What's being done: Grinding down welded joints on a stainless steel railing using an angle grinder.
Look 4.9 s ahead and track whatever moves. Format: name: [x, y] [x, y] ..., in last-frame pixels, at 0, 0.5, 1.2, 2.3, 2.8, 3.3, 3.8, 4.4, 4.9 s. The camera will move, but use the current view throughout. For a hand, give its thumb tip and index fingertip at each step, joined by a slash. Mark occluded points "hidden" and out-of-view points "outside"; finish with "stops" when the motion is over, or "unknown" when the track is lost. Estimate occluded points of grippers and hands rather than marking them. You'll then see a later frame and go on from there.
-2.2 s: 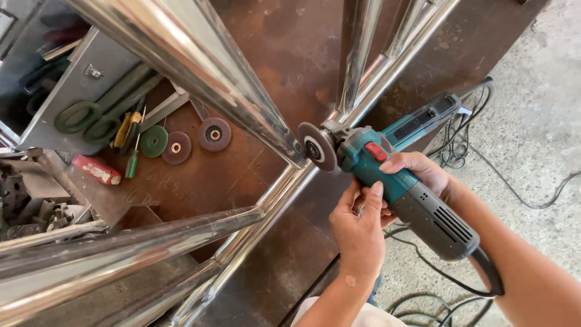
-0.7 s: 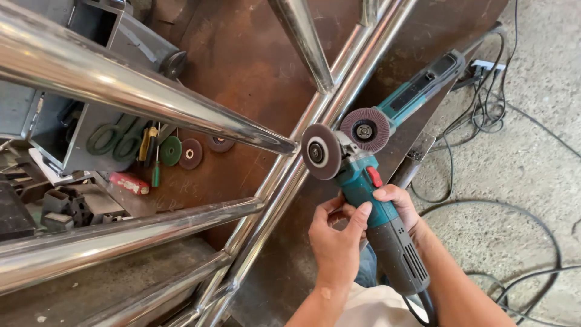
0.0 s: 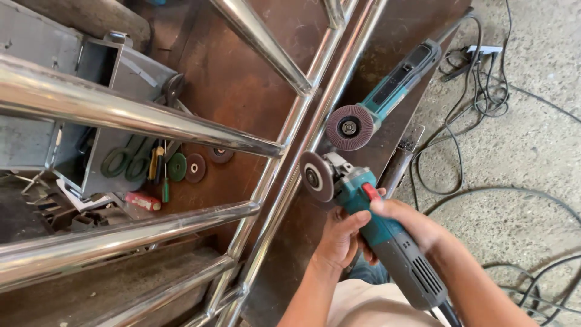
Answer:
teal and black angle grinder with red switch: [377, 223] [361, 181] [357, 183] [353, 190] [349, 193] [349, 195] [348, 194] [350, 184] [356, 180]
left hand: [371, 208]/[375, 201] [359, 173]/[357, 167] [355, 174]/[348, 177] [352, 181]/[346, 182] [349, 185]/[343, 184] [351, 187]/[343, 187] [350, 186]/[343, 187] [352, 180]/[348, 173] [355, 175]/[353, 170]
right hand: [377, 204]/[359, 224] [345, 212]/[374, 177] [344, 212]/[365, 191] [339, 218]/[357, 205] [339, 225]/[355, 214] [340, 224]/[347, 216] [339, 222]/[347, 214] [341, 217]/[359, 200] [340, 209]/[364, 182]

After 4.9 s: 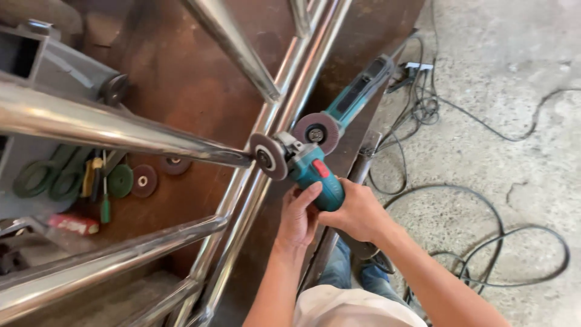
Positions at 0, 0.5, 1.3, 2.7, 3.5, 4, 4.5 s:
teal and black angle grinder with red switch: [322, 187] [326, 209] [317, 203] [314, 210] [338, 217] [329, 211] [322, 203]
left hand: [322, 183]/[319, 177] [327, 206]/[324, 199] [314, 191]/[307, 193] [312, 200]/[305, 202] [327, 219]/[351, 198] [343, 215]/[340, 199] [334, 212]/[335, 190]
right hand: [310, 218]/[329, 189] [326, 239]/[334, 230] [311, 231]/[323, 225] [307, 237]/[321, 231] [355, 247]/[333, 244] [337, 256]/[346, 207] [337, 250]/[346, 200]

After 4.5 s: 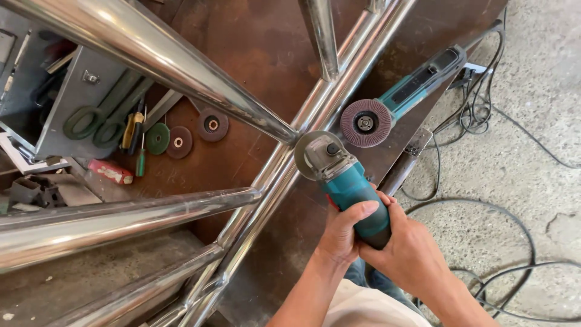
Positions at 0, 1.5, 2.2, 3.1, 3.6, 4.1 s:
teal and black angle grinder with red switch: [356, 198] [350, 204] [349, 211] [350, 208] stops
left hand: [369, 208]/[372, 187] [366, 212]/[366, 196] [367, 213]/[360, 205] [366, 204]/[359, 204] [369, 200]/[360, 198] [373, 204]/[363, 194]
right hand: [363, 248]/[380, 200] [359, 256]/[366, 211] [358, 261]/[356, 236] [359, 253]/[354, 232] [360, 250]/[355, 228] [361, 253]/[358, 223]

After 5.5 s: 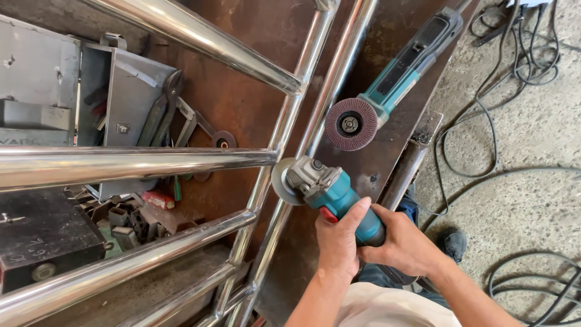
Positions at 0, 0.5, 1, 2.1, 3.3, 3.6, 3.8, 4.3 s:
teal and black angle grinder with red switch: [350, 211] [356, 208] [368, 257] [321, 229] [319, 220] stops
left hand: [362, 205]/[354, 199] [367, 203]/[362, 199] [388, 272]/[381, 250] [332, 231]/[326, 222] [324, 218]/[320, 207] [326, 218]/[321, 205] stops
right hand: [365, 253]/[358, 223] [365, 253]/[364, 224] [385, 304]/[375, 264] [336, 266]/[348, 225] [335, 253]/[346, 210] [338, 252]/[348, 210] stops

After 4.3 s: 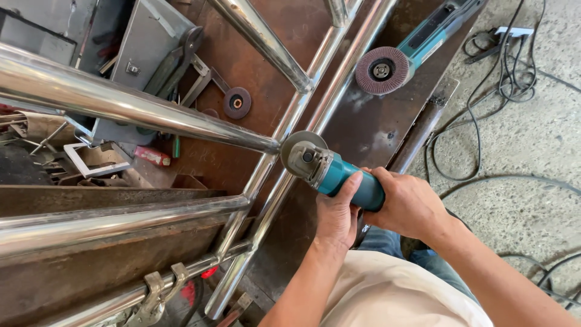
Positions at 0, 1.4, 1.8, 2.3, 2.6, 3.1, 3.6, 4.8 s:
teal and black angle grinder with red switch: [349, 183] [382, 183] [404, 198] [377, 194] [368, 190] [369, 194] [376, 188] [373, 183]
right hand: [362, 221]/[374, 182] [388, 207]/[384, 194] [411, 195]/[392, 188] [369, 171]/[363, 183] [361, 174]/[361, 187] [363, 178]/[365, 190] [369, 176]/[369, 187] [364, 171]/[375, 184]

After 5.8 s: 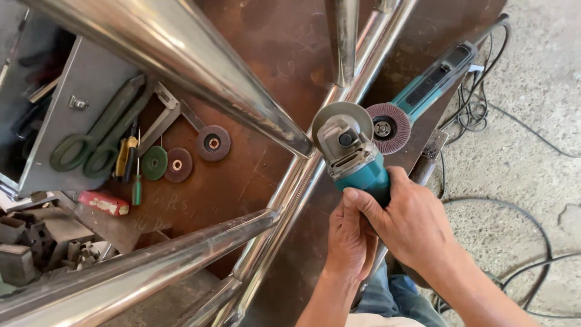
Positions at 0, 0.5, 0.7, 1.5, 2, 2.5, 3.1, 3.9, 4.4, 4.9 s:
teal and black angle grinder with red switch: [368, 185] [371, 188] [369, 207] [373, 214] [374, 222] [365, 228] [363, 229] [354, 240] [342, 238] [339, 236]
left hand: [347, 199]/[374, 197] [353, 204]/[379, 196] [352, 215]/[372, 204] [361, 215]/[369, 202] [363, 220]/[369, 212] [360, 227]/[363, 219] [361, 233]/[359, 221] [349, 240]/[346, 231] [332, 248]/[330, 237] [327, 249]/[326, 233]
right hand: [350, 194]/[389, 190] [354, 199]/[392, 193] [355, 209]/[385, 210] [368, 205]/[371, 210] [368, 208]/[366, 217] [362, 215]/[353, 220] [360, 220]/[347, 218] [352, 224]/[341, 231] [343, 227]/[337, 237] [336, 229]/[335, 235]

